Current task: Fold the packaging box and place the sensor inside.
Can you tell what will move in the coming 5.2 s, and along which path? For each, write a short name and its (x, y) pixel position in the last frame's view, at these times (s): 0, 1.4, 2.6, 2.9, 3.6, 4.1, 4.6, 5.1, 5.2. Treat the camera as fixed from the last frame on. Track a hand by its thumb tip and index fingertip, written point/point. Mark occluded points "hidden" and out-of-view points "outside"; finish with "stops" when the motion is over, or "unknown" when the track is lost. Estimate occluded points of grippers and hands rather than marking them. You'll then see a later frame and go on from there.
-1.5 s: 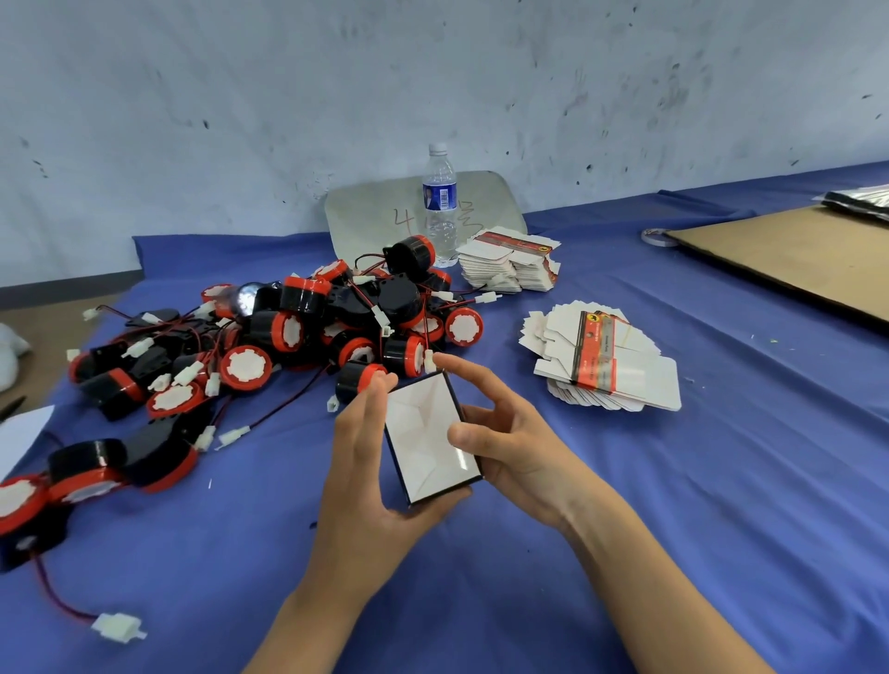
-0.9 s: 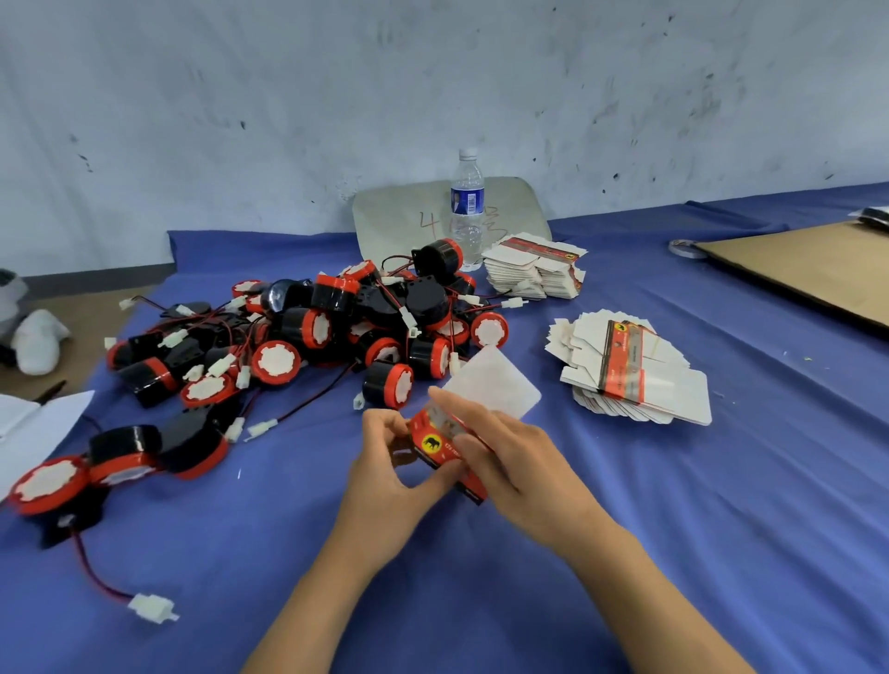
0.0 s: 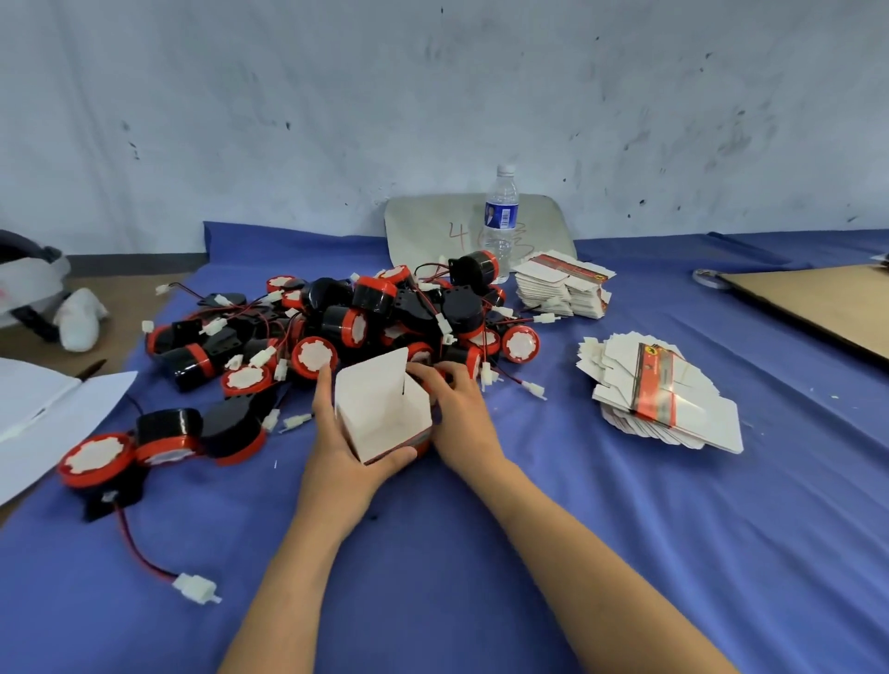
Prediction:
red and white packaging box: (386, 413) (459, 421) (466, 417) (466, 414) (467, 432) stops
black and red wired sensor: hidden (571, 431) (571, 431) (571, 431) (571, 431) (538, 394) (545, 335) (536, 409) (530, 405)
black and red wired sensor: hidden hidden (557, 376) (573, 357) (622, 342) (595, 349) (615, 355) (703, 465) (703, 465)
black and red wired sensor: (460, 361) (577, 359) (662, 444) stops
left hand: (418, 455)/(336, 360) (457, 450)/(364, 353) (460, 454)/(433, 364) (456, 450)/(431, 361) (433, 447)/(441, 383) (509, 452)/(520, 375) (526, 318)/(482, 279) (506, 378)/(445, 347) (508, 398)/(452, 357)
right hand: (431, 410)/(410, 360) (609, 341)/(555, 336) (531, 385)/(566, 386) (562, 348)/(548, 346) (638, 334)/(571, 334) (584, 342)/(552, 355) (603, 356)/(589, 342) (557, 366)/(551, 337) (508, 393)/(497, 364)

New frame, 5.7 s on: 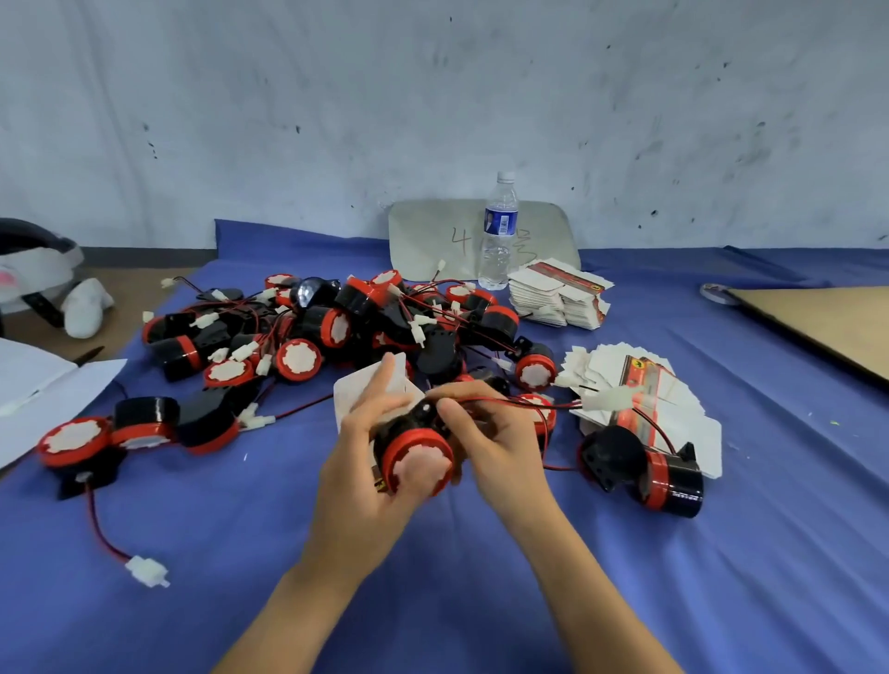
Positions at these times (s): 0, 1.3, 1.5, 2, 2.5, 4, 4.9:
red and white packaging box: (364, 403) (398, 425) (407, 420) (404, 417) (421, 415) (434, 419) (430, 415)
black and red wired sensor: (415, 452) (422, 404) (420, 422) (404, 441) (416, 433) (420, 437) (414, 428)
left hand: (447, 448)/(409, 379) (441, 470)/(364, 368) (437, 467)/(362, 373) (436, 461)/(406, 377) (431, 460)/(442, 434) (440, 456)/(446, 434) (422, 449)/(401, 388)
right hand: (443, 395)/(430, 390) (421, 416)/(437, 385) (409, 444)/(414, 414) (430, 422)/(421, 423) (458, 400)/(460, 368) (463, 423)/(454, 427) (430, 441)/(449, 447)

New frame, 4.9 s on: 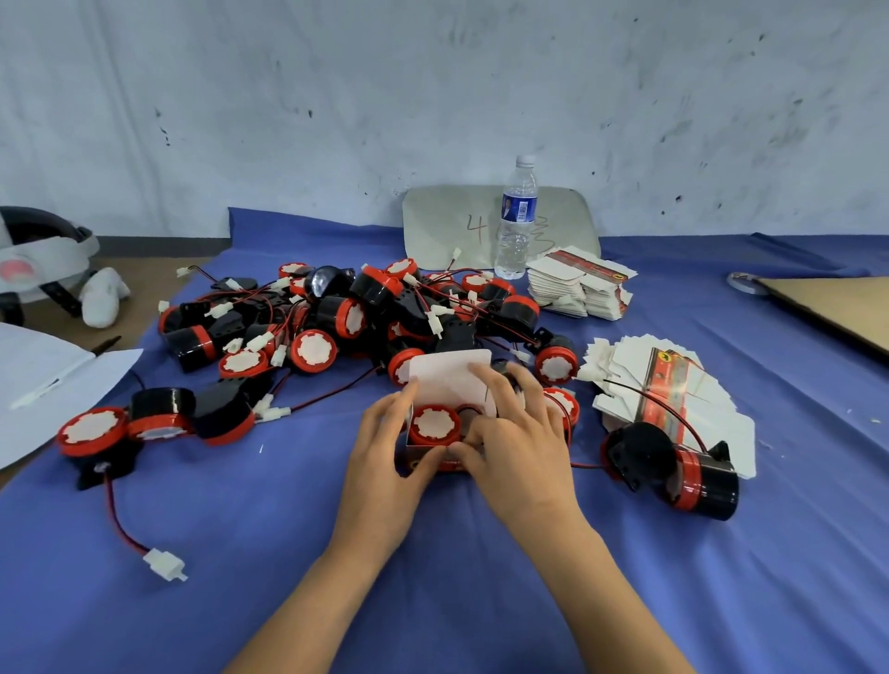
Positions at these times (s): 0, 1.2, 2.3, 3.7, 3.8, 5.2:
red and white packaging box: (449, 410) (440, 401) (475, 433) (457, 442) (458, 442) (451, 434)
left hand: (440, 444)/(419, 381) (439, 455)/(442, 402) (504, 490)/(473, 468) (478, 463)/(467, 447) (470, 454)/(462, 448) (411, 445)/(421, 444)
right hand: (448, 436)/(467, 442) (443, 429)/(448, 395) (477, 440)/(470, 400) (457, 402)/(444, 392) (460, 404)/(446, 389) (459, 461)/(432, 425)

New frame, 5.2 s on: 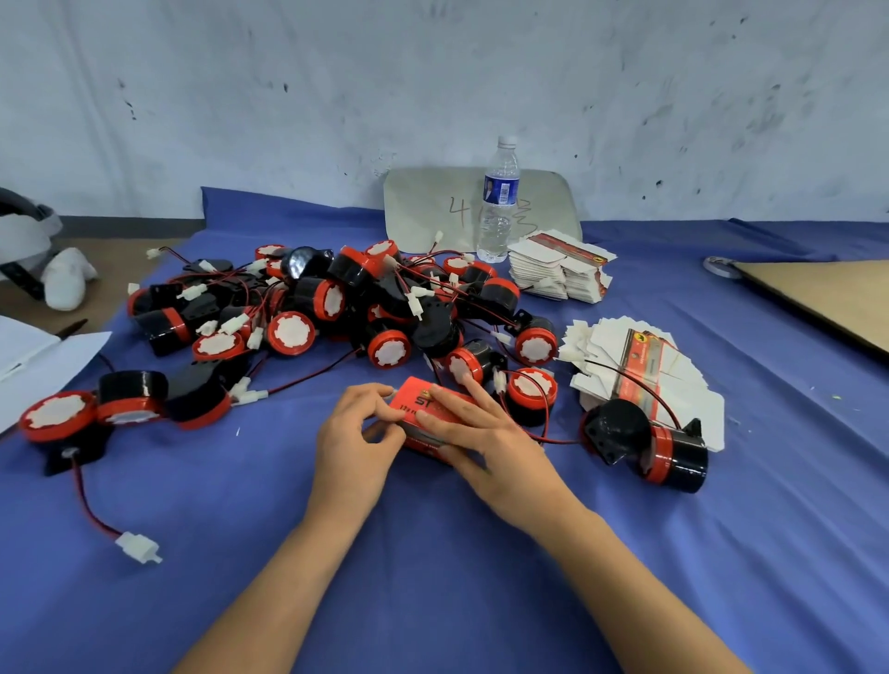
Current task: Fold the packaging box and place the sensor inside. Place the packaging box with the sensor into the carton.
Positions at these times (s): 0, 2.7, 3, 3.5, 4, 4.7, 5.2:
red and white packaging box: (653, 378) (653, 378) (653, 378) (653, 378) (653, 378) (641, 361) (671, 344)
black and red wired sensor: (675, 459) (675, 459) (673, 447) (465, 434) (435, 430) (444, 428) (445, 427)
left hand: (391, 426)/(400, 424) (432, 419)/(467, 440) (432, 411)/(465, 443) (482, 467)/(452, 379) (439, 442)/(429, 411) (419, 444)/(415, 418) (419, 441)/(416, 416)
right hand: (439, 440)/(411, 406) outside (649, 449)/(665, 416) (469, 392)/(475, 413) (654, 423)/(695, 385) (619, 395)/(670, 383) (672, 376)/(671, 391)

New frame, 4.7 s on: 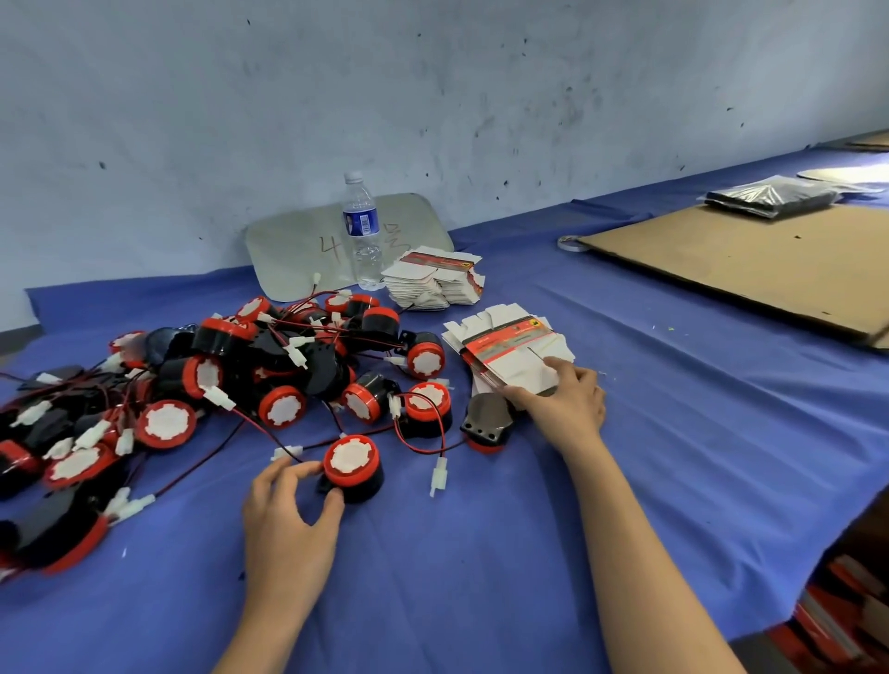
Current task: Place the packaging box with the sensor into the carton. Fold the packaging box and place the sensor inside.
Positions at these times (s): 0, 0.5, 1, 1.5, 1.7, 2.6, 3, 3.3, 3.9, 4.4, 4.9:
red and white packaging box: (511, 347) (523, 328) (517, 312) (319, 391) (279, 435) (320, 441) (330, 426) (334, 458) (337, 441) (346, 442) (350, 461)
left hand: (333, 492)/(322, 467) (331, 489)/(323, 465) (331, 489)/(321, 465) (297, 466)/(215, 412) (261, 460)/(251, 432) (354, 473)/(337, 450) (385, 485)/(303, 402) (367, 484)/(270, 404) (299, 489)/(308, 436) (337, 468)/(323, 492) (317, 496)/(306, 458)
right hand: (504, 383)/(545, 358) (537, 353)/(540, 366) (571, 349)/(562, 348) (432, 398)/(429, 403) (401, 429)/(390, 425) (349, 478)/(378, 368) (370, 463)/(347, 431) (375, 470)/(341, 485) (405, 444)/(363, 405) (395, 407)/(344, 411) (360, 451)/(359, 425)

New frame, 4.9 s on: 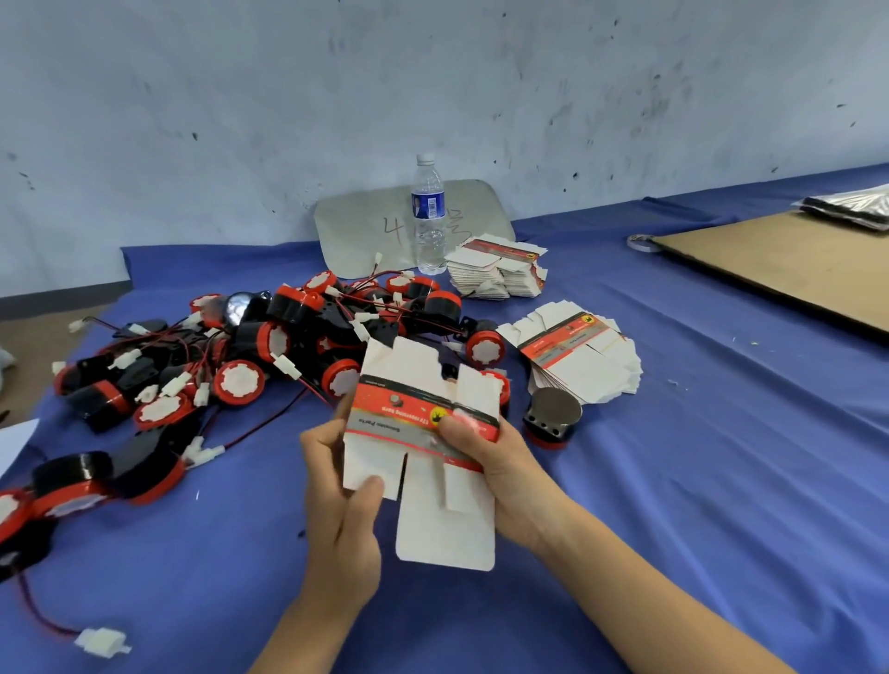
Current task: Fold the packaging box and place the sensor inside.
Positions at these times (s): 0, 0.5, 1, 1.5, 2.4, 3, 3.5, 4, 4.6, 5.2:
red and white packaging box: (424, 438) (422, 435) (430, 443) (441, 448) (441, 475) (445, 474) (430, 472) (428, 473) (492, 424) (482, 427)
left hand: (383, 468)/(377, 429) (394, 438)/(376, 430) (458, 480)/(364, 370) (449, 484)/(378, 379) (447, 495)/(408, 389) (455, 486)/(442, 437) (437, 493)/(428, 449) (441, 494)/(423, 451) (358, 436)/(365, 393) (441, 473)/(409, 432)
right hand: (428, 430)/(422, 405) (428, 426)/(424, 392) (417, 447)/(425, 376) (502, 391)/(438, 354) (441, 431)/(431, 370) (472, 400)/(444, 384) (427, 477)/(413, 397) (421, 467)/(413, 399) (556, 354)/(487, 350) (523, 363)/(467, 369)

